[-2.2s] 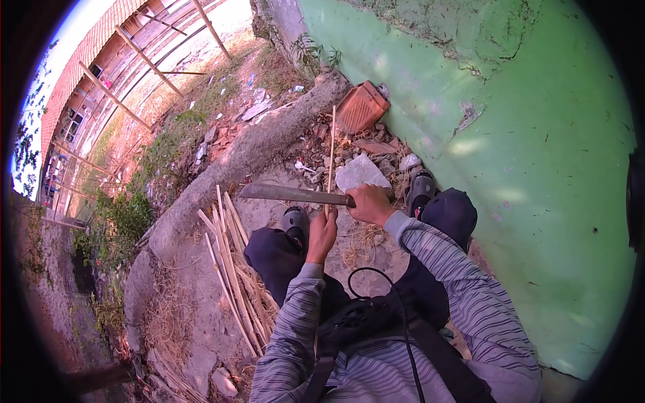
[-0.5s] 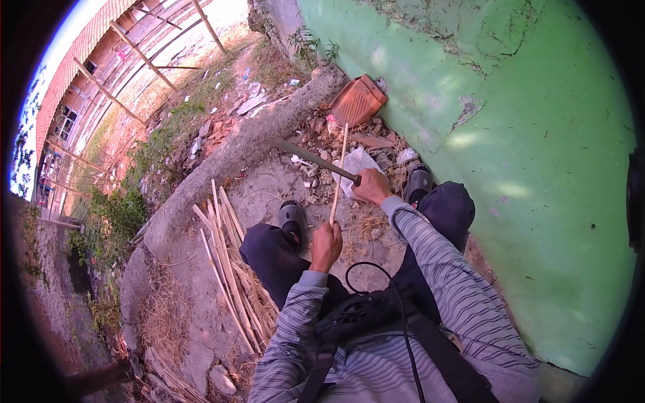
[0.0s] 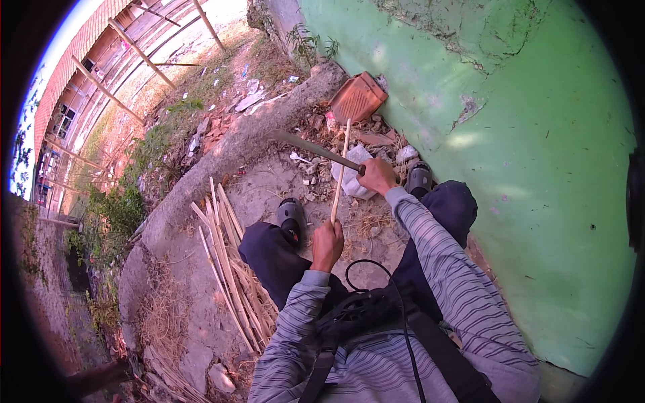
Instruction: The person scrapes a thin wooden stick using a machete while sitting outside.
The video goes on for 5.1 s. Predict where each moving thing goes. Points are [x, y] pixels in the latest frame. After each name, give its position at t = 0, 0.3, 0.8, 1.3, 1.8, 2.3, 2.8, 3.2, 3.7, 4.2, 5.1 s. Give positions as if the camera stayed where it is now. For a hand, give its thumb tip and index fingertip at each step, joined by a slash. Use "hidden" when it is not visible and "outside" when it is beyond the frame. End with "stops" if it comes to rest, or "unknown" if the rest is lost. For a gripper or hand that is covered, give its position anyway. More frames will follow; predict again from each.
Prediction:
machete: [319, 150] [310, 166] [320, 155] [333, 154] [320, 197] [331, 191] [324, 205] [329, 221] [328, 218] [329, 222] [336, 216]
thin wooden stick: [341, 175] [337, 174] [336, 179] [341, 198] [343, 197] [353, 207] [349, 211] [348, 234] stops
left hand: [338, 222]/[334, 230] [334, 223]/[331, 232] [334, 232]/[330, 237] [334, 250]/[329, 254] [337, 240]/[330, 244] [347, 245]/[342, 250] [344, 242]/[342, 249] [349, 243]/[348, 253] stops
right hand: [360, 177]/[363, 174] [354, 184]/[358, 181] [359, 180]/[363, 177] [367, 181]/[370, 178] [361, 217]/[364, 213] [365, 219]/[369, 217] [358, 233]/[364, 231] [361, 241]/[367, 240] stops

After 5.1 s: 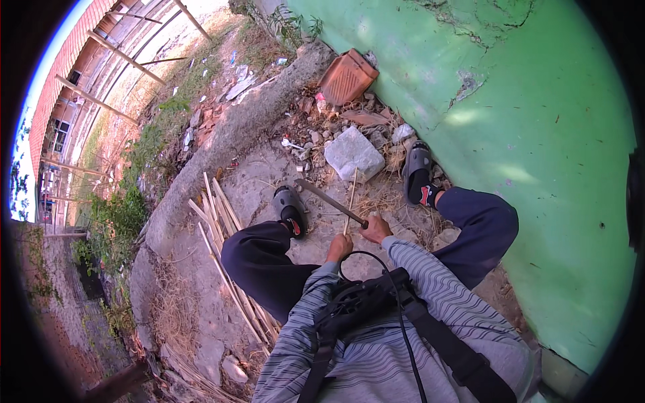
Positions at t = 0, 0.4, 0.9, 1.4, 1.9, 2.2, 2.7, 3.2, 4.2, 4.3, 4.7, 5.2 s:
machete: [333, 203] [334, 197] [337, 193] [348, 186] [349, 187] [338, 205] [343, 197] [352, 183] [348, 197] [348, 195] [339, 204] [322, 217]
right hand: [360, 230]/[366, 228] [363, 222]/[368, 221] [364, 220]/[369, 219] [368, 215]/[374, 215] [370, 217]/[375, 217] [370, 224]/[375, 223] [372, 219]/[378, 219] [375, 212]/[380, 212] [376, 221]/[382, 221] [375, 221]/[382, 222] [361, 232]/[373, 231] [349, 235]/[362, 240]

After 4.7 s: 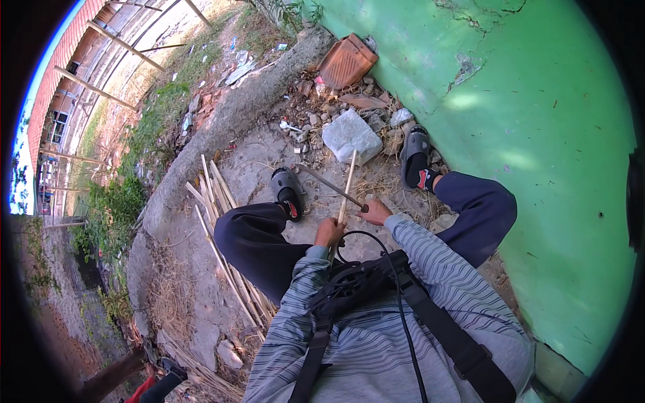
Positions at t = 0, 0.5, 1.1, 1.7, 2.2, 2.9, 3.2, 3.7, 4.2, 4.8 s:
machete: [333, 186] [315, 199] [318, 195] [315, 203] [325, 188] [319, 202] [328, 192] [321, 200] [329, 190] [333, 177]
right hand: [355, 214]/[367, 213] [342, 217]/[355, 223] [345, 213]/[359, 219] [342, 214]/[357, 221] [347, 210]/[359, 214] [347, 214]/[360, 216] [351, 209]/[361, 212] [350, 212]/[361, 215] [352, 209]/[365, 213] [351, 198]/[365, 206]

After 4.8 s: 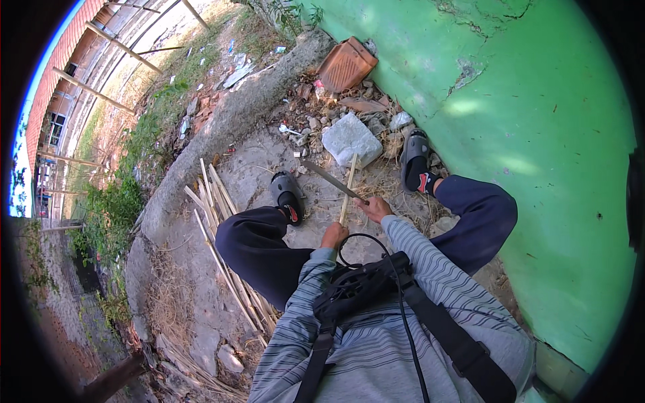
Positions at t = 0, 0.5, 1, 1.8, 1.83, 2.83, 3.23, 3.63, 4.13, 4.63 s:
machete: [336, 182] [339, 176] [343, 177] [329, 183] [323, 185] [330, 175] [329, 174] [330, 174] [325, 177] [339, 169]
thin wooden stick: [344, 209] [346, 207] [346, 208] [351, 202] [346, 202] [343, 213] [342, 212] [342, 215] [337, 223] [341, 228]
left hand: [345, 228]/[342, 232] [346, 227]/[343, 234] [347, 226]/[345, 235] [348, 212]/[346, 226] [348, 212]/[345, 226] [345, 235]/[344, 245] [342, 244]/[343, 249] [342, 240]/[338, 255] [337, 250]/[337, 263] [336, 259]/[334, 271]
right hand: [353, 203]/[367, 211] [356, 199]/[369, 209] [360, 196]/[371, 206] [361, 207]/[365, 203] [360, 207]/[364, 204] [362, 202]/[365, 200] [359, 203]/[362, 199] [361, 204]/[363, 201] [359, 205]/[360, 200] [365, 201]/[368, 198]

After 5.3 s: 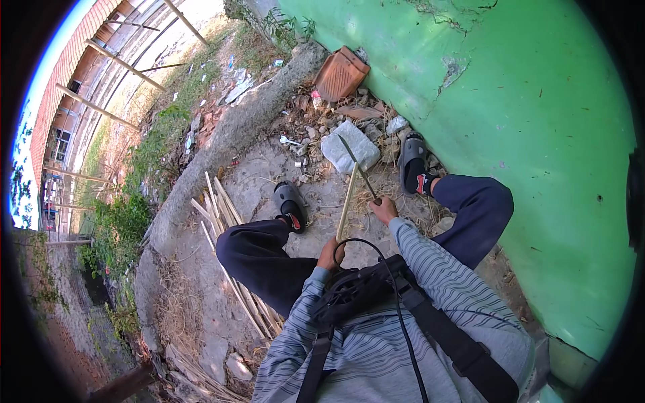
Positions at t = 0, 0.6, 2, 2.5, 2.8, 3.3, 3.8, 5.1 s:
machete: [360, 169] [368, 180] [339, 189] [318, 202] [316, 207] [314, 203] [327, 190] [322, 200]
left hand: [345, 240]/[344, 245] [337, 210]/[340, 214] [338, 230]/[340, 241] [334, 232]/[338, 243] [338, 232]/[338, 244] [340, 232]/[339, 244] [344, 237]/[338, 244] [351, 223]/[340, 231]
right hand: [369, 202]/[376, 206] [373, 210]/[382, 212] [360, 219]/[369, 217] [349, 227]/[355, 225] [351, 228]/[355, 226] [347, 225]/[351, 223] [354, 215]/[361, 214] [352, 223]/[361, 222]

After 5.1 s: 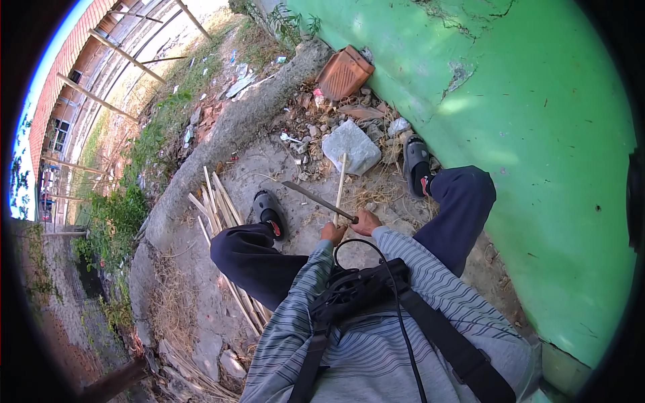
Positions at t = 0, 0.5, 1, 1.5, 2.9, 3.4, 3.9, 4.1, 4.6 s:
machete: [321, 200] [317, 199] [319, 196] [323, 189] [328, 181] [328, 179] [331, 179] [339, 172] [337, 177]
thin wooden stick: [337, 208] [335, 211] [338, 211] [338, 208] [336, 222] [335, 226] [337, 227] [333, 234] [338, 214]
left hand: [348, 224]/[337, 232] [345, 230]/[335, 234] [346, 235]/[338, 236] [344, 241]/[335, 243] [333, 268]/[330, 270] [330, 278]/[327, 277] [332, 281]/[326, 278] [329, 286]/[322, 284] [335, 245]/[331, 248]
right hand: [350, 224]/[358, 224] [347, 223]/[353, 222] [347, 222]/[355, 221] [351, 220]/[357, 219] [355, 211]/[361, 211] [353, 209]/[360, 209] [355, 209]/[362, 210] [361, 201]/[367, 203] [354, 211]/[360, 211]

